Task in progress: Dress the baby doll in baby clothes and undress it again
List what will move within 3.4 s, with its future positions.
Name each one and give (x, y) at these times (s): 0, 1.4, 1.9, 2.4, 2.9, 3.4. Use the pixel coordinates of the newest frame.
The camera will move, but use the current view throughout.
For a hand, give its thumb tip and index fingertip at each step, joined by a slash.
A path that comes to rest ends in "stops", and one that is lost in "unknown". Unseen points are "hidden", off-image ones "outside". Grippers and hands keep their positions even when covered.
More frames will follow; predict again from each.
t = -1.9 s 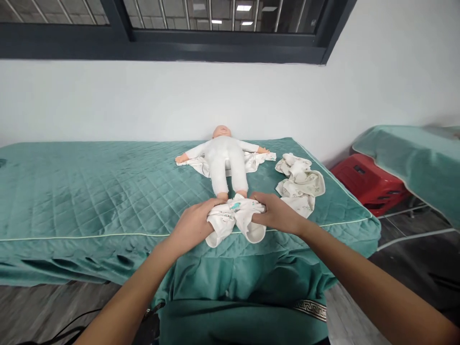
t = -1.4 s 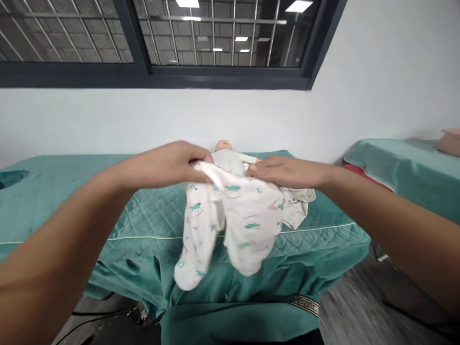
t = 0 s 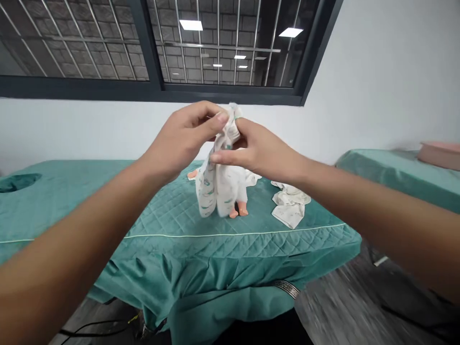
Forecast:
baby doll with white cloth body: (237, 184) (209, 166) (171, 171) stops
white baby pants with teal prints: (218, 168) (200, 199) (200, 199) (205, 201) (240, 174) (254, 186)
white baby shirt: (252, 178) (252, 178) (252, 178) (239, 181) (227, 191) (250, 184)
left hand: (224, 115)/(229, 125) (205, 161)/(208, 165) (159, 170)/(164, 179) (208, 193)/(201, 194) (234, 174)/(234, 168) (240, 174)/(243, 172)

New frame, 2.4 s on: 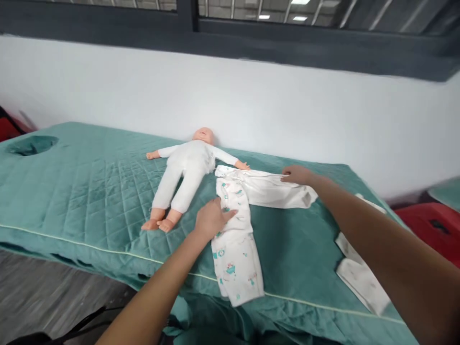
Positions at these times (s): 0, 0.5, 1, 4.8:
white baby shirt: (277, 190) (272, 230) (316, 226) hidden
left hand: (236, 210)/(226, 208) (309, 226)/(315, 215) (332, 241)/(335, 231) outside
right hand: (279, 167)/(285, 173) (339, 227)/(317, 225) (351, 329)/(325, 261) outside

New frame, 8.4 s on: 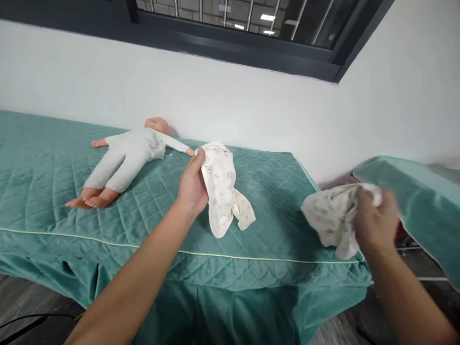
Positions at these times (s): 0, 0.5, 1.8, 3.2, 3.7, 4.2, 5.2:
cream baby jacket with small prints: (221, 187) (221, 188) (211, 202) (234, 206) (227, 209) (227, 192) (226, 186)
cream baby pants with green prints: (305, 210) (316, 217) (323, 225) stops
left hand: (203, 144)/(216, 148) (203, 148)/(213, 150) (236, 232)/(236, 218) (196, 159)/(188, 157) (218, 188)/(211, 178) (217, 174)/(208, 160) (219, 165)/(209, 159)

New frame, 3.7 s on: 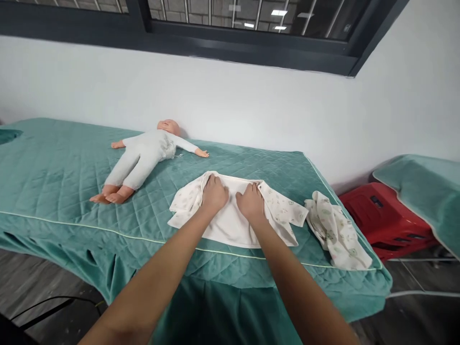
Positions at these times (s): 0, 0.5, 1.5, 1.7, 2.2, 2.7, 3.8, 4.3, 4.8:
cream baby jacket with small prints: (234, 209) (234, 192) (234, 186) (234, 185) (234, 185) (235, 185) (233, 184) (233, 181) (237, 184)
left hand: (225, 188)/(218, 179) (224, 174)/(216, 161) (226, 165)/(217, 160) (225, 165)/(217, 161) (231, 169)/(229, 163) (230, 165)/(227, 159) (226, 184)/(227, 175) (183, 183)/(189, 170) (174, 160)/(175, 158)
right hand: (241, 192)/(249, 186) (243, 178)/(249, 175) (240, 170)/(250, 165) (239, 170)/(250, 164) (234, 171)/(236, 167) (234, 170)/(239, 164) (230, 186)/(238, 178) (224, 196)/(232, 185) (214, 165)/(220, 162)

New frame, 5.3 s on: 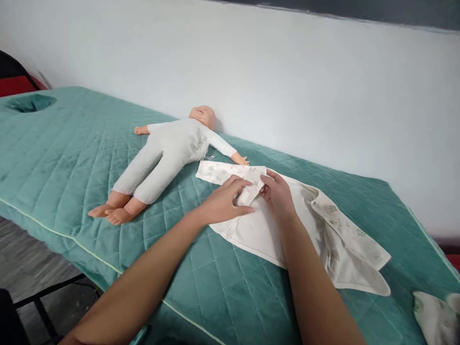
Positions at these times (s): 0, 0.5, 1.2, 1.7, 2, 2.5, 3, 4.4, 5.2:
cream baby jacket with small prints: (291, 222) (286, 223) (281, 222) (285, 223) (280, 221) stops
left hand: (251, 208)/(253, 187) (223, 186)/(229, 170) (211, 174)/(217, 170) (231, 185)/(234, 176) (227, 181)/(231, 175) (221, 174)/(223, 174) (220, 174)/(221, 173) (219, 176)/(222, 176) (218, 177)/(223, 176)
right hand: (259, 175)/(261, 171) (246, 186)/(246, 169) (252, 190)/(244, 177) (242, 193)/(255, 170) (273, 196)/(277, 177) (354, 216)/(353, 213) (352, 216)/(350, 213) (296, 203)/(323, 194) (284, 197)/(286, 187)

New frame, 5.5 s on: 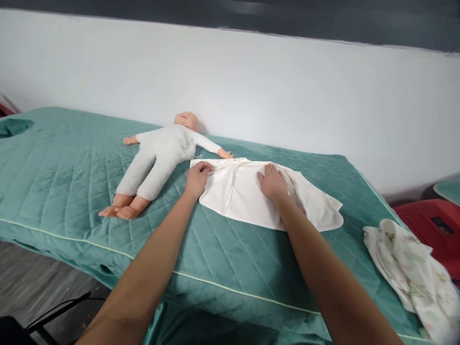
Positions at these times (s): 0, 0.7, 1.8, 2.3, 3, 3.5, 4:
baby doll with white cloth body: (164, 149) (164, 149) (170, 147) (251, 168) (265, 183) (266, 192) (282, 188)
cream baby jacket with small prints: (262, 195) (261, 194) (227, 185) (227, 185) (295, 202) (236, 198) (248, 194)
left hand: (209, 169)/(213, 168) (206, 169)/(212, 167) (155, 138)/(163, 146) (240, 156)/(236, 155) (235, 168)/(237, 168) (230, 166)/(232, 167) (220, 161)/(220, 159)
right hand: (260, 172)/(266, 165) (251, 177)/(246, 171) unknown

